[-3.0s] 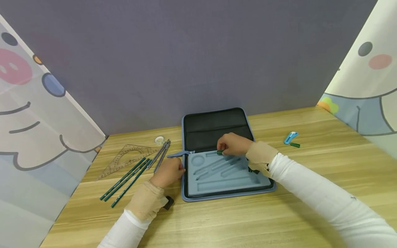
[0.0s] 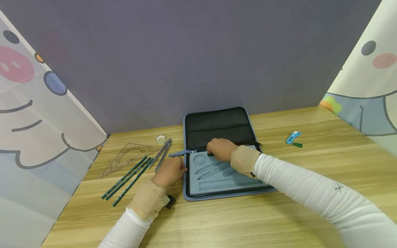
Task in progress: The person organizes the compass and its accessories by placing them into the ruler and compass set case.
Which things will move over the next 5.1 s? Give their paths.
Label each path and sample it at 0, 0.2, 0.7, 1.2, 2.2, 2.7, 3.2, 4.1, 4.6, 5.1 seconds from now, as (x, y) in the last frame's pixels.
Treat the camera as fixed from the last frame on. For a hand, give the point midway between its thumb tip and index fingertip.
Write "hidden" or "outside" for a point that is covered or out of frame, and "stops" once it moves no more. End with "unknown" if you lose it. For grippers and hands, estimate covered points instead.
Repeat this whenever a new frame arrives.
small green lead case: (297, 145) (297, 145) (297, 145) (297, 145) (299, 144) (300, 143) (298, 145) (263, 146) (242, 146) (228, 147)
right hand: (212, 157) (213, 159) (219, 160) (252, 157) (302, 149) (306, 148) (303, 149) (265, 149) (244, 147) (229, 149)

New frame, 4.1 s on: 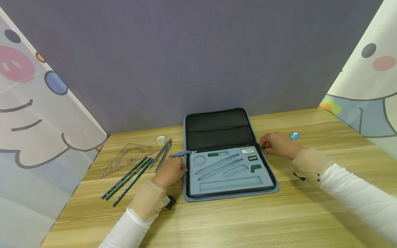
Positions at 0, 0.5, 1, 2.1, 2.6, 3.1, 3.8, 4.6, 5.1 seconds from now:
small green lead case: (263, 147) (243, 147) (228, 148) (220, 154) stops
right hand: (266, 150) (244, 148) (230, 150) (222, 157) (222, 155) (222, 156) (225, 150) (276, 136) (291, 138)

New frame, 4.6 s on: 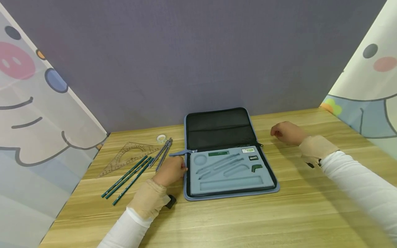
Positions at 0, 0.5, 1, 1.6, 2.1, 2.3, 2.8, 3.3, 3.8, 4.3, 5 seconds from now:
blue utility knife: (292, 139) (291, 139) (293, 139) (287, 139) (285, 139) (281, 140) (268, 145) (255, 152) (247, 159) (241, 165) (234, 170)
right hand: (277, 136) (292, 138) (295, 137) (296, 141) (295, 141) (290, 142) (277, 145) (263, 152) (254, 159) (248, 166) (241, 172)

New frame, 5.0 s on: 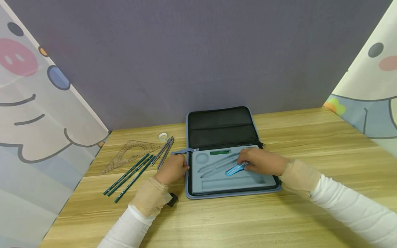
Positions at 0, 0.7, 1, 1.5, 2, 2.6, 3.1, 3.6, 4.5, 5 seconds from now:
right hand: (243, 171) (244, 171) (244, 171) (243, 169) (243, 170) (243, 169) (245, 165) (261, 154) (269, 157) (269, 158)

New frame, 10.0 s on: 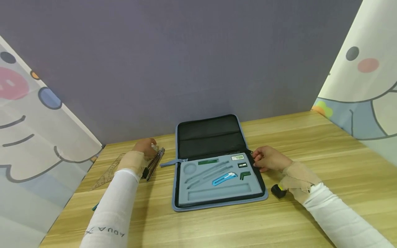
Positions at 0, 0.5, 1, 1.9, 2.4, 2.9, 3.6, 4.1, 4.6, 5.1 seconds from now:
small clear tape roll: (154, 147) (156, 149) (160, 150) (178, 155) (187, 161) (189, 166) stops
left hand: (152, 150) (153, 152) (159, 153) (178, 158) (189, 165) (191, 170) stops

